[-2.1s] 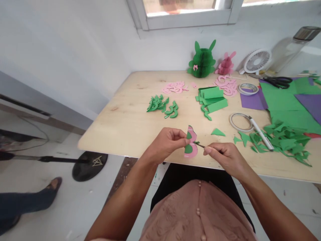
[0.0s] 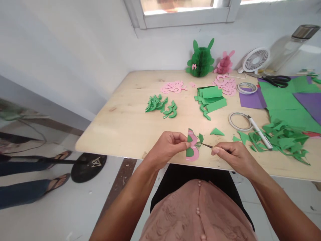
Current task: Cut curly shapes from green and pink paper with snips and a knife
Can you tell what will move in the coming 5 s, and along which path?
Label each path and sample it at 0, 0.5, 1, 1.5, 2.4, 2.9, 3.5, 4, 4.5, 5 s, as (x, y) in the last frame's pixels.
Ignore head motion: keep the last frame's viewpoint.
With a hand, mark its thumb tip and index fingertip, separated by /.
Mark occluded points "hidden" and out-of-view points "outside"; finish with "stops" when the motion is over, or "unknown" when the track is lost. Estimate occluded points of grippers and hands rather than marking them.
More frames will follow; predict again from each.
pink and green paper cutout: (192, 145) (194, 147) (196, 151) (197, 150) (198, 148) (198, 147) (198, 147) (198, 147) (201, 152) (200, 154)
blue-handled snips: (212, 147) (210, 139) (202, 143) (202, 142) (204, 142) (204, 141) (205, 141) (207, 141) (212, 140) (211, 141)
left hand: (195, 145)/(188, 148) (196, 146)/(191, 149) (198, 149)/(193, 152) (200, 148)/(194, 152) (201, 145)/(195, 150) (201, 146)/(195, 150) (202, 145)/(195, 150) (202, 145)/(193, 151) (204, 149)/(198, 154) (204, 149)/(200, 148)
right hand: (212, 148)/(214, 158) (213, 139)/(204, 149) (204, 145)/(203, 157) (204, 143)/(209, 159) (205, 141)/(208, 157) (205, 141)/(208, 157) (205, 141)/(209, 157) (208, 138)/(202, 149) (201, 143)/(204, 149) (200, 145)/(204, 151)

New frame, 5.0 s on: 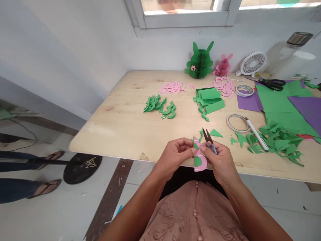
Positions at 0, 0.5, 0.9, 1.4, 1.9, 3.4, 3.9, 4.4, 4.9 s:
left hand: (203, 150)/(199, 149) (198, 143)/(196, 147) (198, 143)/(195, 148) (198, 142)/(195, 147) (197, 141)/(194, 145) (200, 155)/(195, 159) stops

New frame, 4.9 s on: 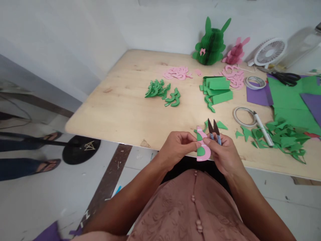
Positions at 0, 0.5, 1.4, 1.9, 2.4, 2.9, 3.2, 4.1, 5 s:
pink and green paper cutout: (203, 144) (199, 140) (201, 136) (201, 133) (202, 132) (200, 131) stops
blue-handled snips: (214, 133) (213, 137) (215, 137) (216, 140) stops
left hand: (207, 146)/(199, 149) (203, 141)/(197, 145) (206, 134)/(197, 141) (206, 131)/(197, 136) (207, 132)/(196, 136) (205, 132)/(195, 135) stops
right hand: (203, 139)/(206, 141) (202, 141)/(202, 145) (204, 141)/(205, 145) (204, 143)/(205, 146) (204, 143)/(204, 143) (203, 143)/(202, 144) (204, 143)/(204, 144) (205, 142)/(207, 150) (204, 142)/(206, 148)

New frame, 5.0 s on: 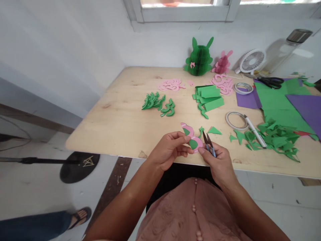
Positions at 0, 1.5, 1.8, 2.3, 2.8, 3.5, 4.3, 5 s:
blue-handled snips: (209, 146) (205, 144) (203, 144) stops
right hand: (198, 148)/(201, 154) (206, 145)/(201, 154) (203, 148)/(199, 152) stops

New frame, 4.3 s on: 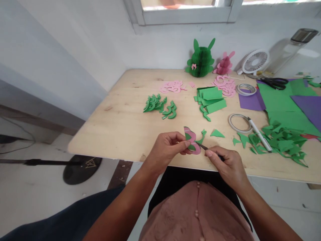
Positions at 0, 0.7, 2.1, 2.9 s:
blue-handled snips: (206, 148) (206, 149) (207, 149) (212, 142)
right hand: (206, 151)/(204, 160) (205, 152)/(203, 161) (205, 152)/(206, 161) (204, 146)/(203, 148)

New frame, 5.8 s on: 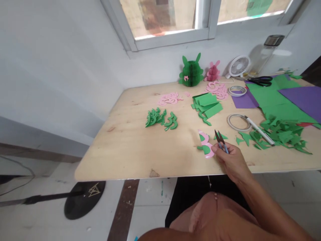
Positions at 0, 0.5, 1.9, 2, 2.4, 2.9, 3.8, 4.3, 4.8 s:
pink and green paper cutout: (206, 145) (223, 137) (303, 145) (308, 147) (313, 148) (309, 147) (316, 153) (309, 152) (270, 147)
blue-handled snips: (222, 143) (242, 139) outside outside outside outside outside outside (298, 154)
white marker pen: (260, 131) (260, 131) (260, 131) (260, 131) (260, 131) (260, 131) (261, 127) (257, 124) (229, 138)
right hand: (212, 146)/(215, 152) (228, 140)/(233, 146) (308, 152)/(317, 169) (313, 153)/outside (319, 154)/outside (316, 153)/(318, 166) outside (320, 159)/outside (280, 152)/(280, 160)

